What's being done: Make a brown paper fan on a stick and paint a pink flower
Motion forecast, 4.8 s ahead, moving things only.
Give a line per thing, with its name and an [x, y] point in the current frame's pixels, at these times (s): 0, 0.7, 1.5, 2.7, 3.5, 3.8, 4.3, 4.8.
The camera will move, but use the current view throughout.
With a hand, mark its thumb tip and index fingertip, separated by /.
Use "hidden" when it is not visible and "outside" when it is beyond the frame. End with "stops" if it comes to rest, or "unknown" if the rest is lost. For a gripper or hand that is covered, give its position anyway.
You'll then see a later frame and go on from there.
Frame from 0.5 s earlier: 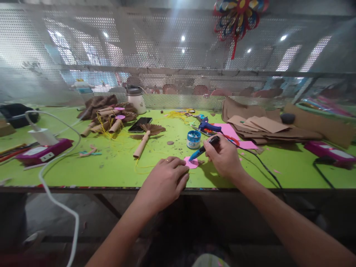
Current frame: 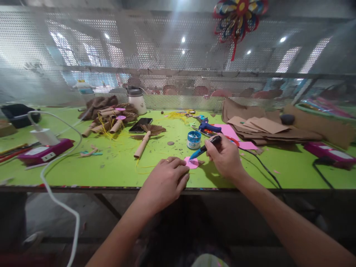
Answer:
blue and black pen: [205, 148] [211, 147] [207, 149] [210, 147] [215, 143] [213, 139] [214, 141] [205, 138]
right hand: [205, 142]/[210, 147] [213, 139]/[217, 146] [207, 141]/[214, 148] [211, 139]/[216, 147] [219, 134]/[221, 140] [216, 136]/[215, 136] [215, 136]/[218, 140] [201, 130]/[207, 134]

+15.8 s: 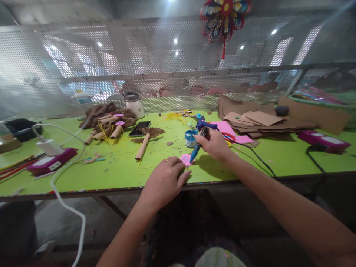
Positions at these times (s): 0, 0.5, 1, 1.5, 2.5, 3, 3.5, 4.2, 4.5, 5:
blue and black pen: [199, 145] [205, 124] [195, 120] [197, 124] [196, 126] [196, 126] [196, 126] [197, 124] [196, 124] [202, 116]
pink paper flower: [186, 160] [186, 160] [185, 161] [187, 161] [192, 164] [198, 162] [191, 158] stops
left hand: [190, 172]/[187, 170] [188, 172]/[186, 170] [187, 172]/[186, 171] [189, 172]/[188, 171] [185, 170]/[183, 172] [184, 171]/[181, 173] [183, 169]/[181, 166] [196, 179]/[192, 163] [196, 177]/[192, 164] [195, 176]/[192, 164]
right hand: [196, 134]/[203, 139] [205, 117]/[209, 123] [189, 124]/[196, 129] [190, 128]/[195, 128] [199, 168]/[201, 167] [197, 167]/[202, 170] [201, 146]/[201, 155] [195, 129]/[196, 120] [190, 125]/[193, 127] [204, 106]/[209, 116]

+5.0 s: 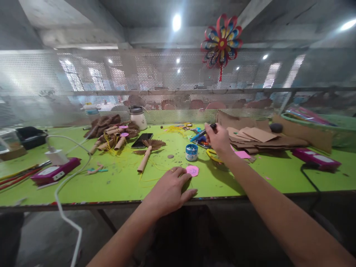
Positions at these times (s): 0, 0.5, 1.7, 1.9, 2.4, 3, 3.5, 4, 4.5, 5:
blue and black pen: [204, 133] [207, 146] [210, 152] [208, 154] [206, 155] [208, 153] [206, 154] stops
right hand: [205, 124]/[209, 132] [209, 133]/[215, 143] [208, 141]/[213, 150] [206, 143]/[212, 151] [204, 146]/[209, 151] [206, 144]/[211, 151] [205, 145]/[210, 152] [205, 144]/[210, 152] [204, 146]/[209, 152] [203, 146]/[208, 153]

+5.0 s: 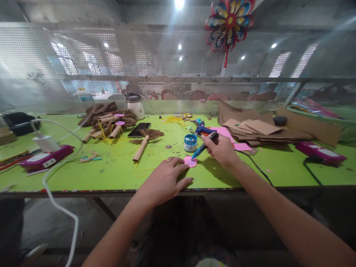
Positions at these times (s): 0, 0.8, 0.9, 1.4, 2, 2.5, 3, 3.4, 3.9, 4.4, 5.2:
left hand: [193, 179]/[192, 168] [193, 179]/[191, 169] [193, 179]/[192, 169] [193, 179]/[192, 168] [193, 179]/[191, 168] [191, 176]/[192, 170] [187, 175]/[193, 167] stops

